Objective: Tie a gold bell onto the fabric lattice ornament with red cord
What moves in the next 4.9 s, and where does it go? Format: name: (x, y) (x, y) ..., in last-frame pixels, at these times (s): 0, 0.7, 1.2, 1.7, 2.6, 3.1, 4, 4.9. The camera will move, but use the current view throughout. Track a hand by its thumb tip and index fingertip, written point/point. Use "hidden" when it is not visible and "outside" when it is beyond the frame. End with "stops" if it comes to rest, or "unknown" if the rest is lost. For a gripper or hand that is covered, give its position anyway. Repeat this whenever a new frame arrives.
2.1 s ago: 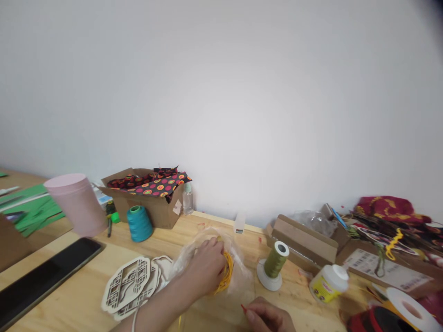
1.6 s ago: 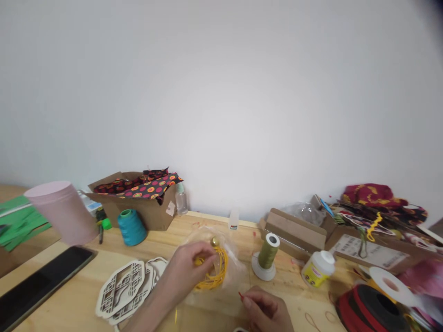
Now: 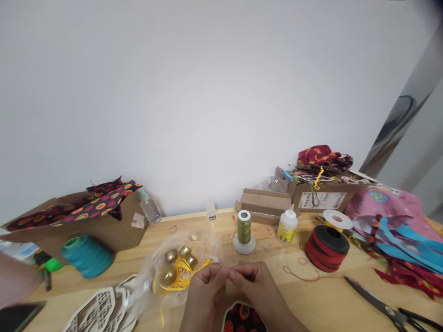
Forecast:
red cord piece: (228, 269) (230, 255) (230, 257) (226, 267) (232, 262) (230, 265) (230, 273) (231, 274)
left hand: (226, 267)/(226, 277) (217, 251)/(221, 250) (190, 245)/(187, 236) (226, 268)/(230, 267) (219, 267)/(221, 256) (221, 265)/(222, 253) (224, 265)/(226, 269) (226, 267)/(225, 270)
right hand: (227, 272)/(223, 278) (230, 254)/(231, 261) (232, 257)/(234, 265) (225, 271)/(224, 278) (233, 265)/(232, 265) (234, 268)/(231, 272) (237, 276)/(233, 281) (238, 274)/(233, 281)

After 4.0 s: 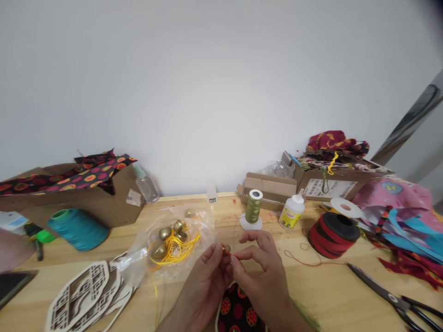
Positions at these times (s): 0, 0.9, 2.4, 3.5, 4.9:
left hand: (224, 246)/(226, 250) (226, 248)/(225, 251) (225, 246)/(230, 241) (227, 249)/(223, 264) (221, 244)/(218, 231)
right hand: (238, 257)/(233, 262) (239, 255)/(233, 262) (237, 252)/(231, 255) (227, 256)/(221, 257) (235, 250)/(231, 254)

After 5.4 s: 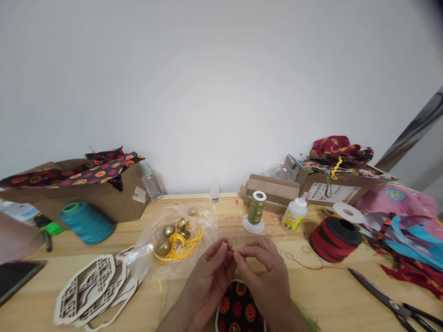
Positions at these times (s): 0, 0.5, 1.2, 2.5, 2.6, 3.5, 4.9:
left hand: (228, 247)/(225, 242) (232, 248)/(231, 245) (234, 249)/(232, 243) (235, 250)/(233, 247) (235, 249)/(233, 246) (222, 244)/(221, 238) (232, 250)/(234, 253)

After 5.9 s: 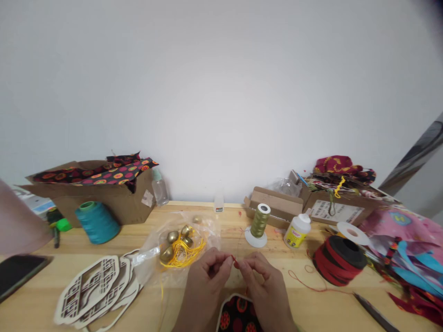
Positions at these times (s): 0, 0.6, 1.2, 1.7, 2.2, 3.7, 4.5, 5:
red cord piece: (234, 259) (233, 259) (237, 258) (234, 267) (237, 266) hidden hidden (246, 254)
left hand: (232, 258)/(235, 267) (231, 258)/(233, 272) (235, 257)/(240, 257) (233, 262)/(228, 278) (236, 254)/(233, 268) (311, 206)/(312, 214) (318, 211)/(321, 207) (238, 237)/(238, 234)
right hand: (239, 261)/(232, 268) (235, 263)/(229, 267) (241, 258)/(235, 269) (235, 266)/(233, 281) (238, 263)/(236, 274) unknown

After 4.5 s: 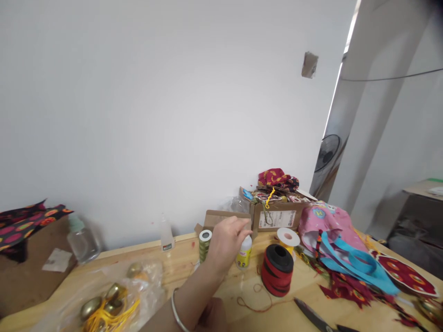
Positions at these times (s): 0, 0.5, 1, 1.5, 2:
red cord piece: hidden (180, 304) (178, 307) (176, 314) (174, 311)
left hand: (250, 229)/(253, 224) (163, 287)/(173, 280) (172, 313)/(180, 300) (175, 314)/(172, 323) (167, 304)/(178, 301)

